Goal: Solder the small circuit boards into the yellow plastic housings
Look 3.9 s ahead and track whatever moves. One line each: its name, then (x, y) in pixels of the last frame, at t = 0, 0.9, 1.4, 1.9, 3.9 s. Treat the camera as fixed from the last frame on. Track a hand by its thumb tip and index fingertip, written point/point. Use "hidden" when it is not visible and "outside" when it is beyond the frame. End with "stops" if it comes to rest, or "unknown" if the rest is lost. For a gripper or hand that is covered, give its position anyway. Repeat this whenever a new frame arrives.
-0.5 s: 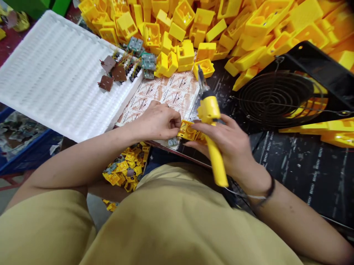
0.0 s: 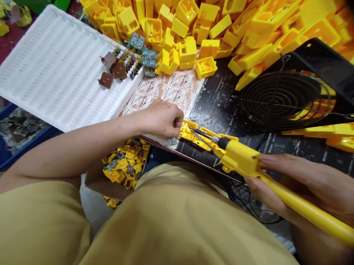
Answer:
yellow soldering gun: (252, 166) hidden hidden (272, 135) hidden
left hand: (175, 130)/(174, 130) (178, 130)/(174, 130) (129, 71)/(126, 47) (145, 52)/(145, 36) (198, 124)/(193, 128)

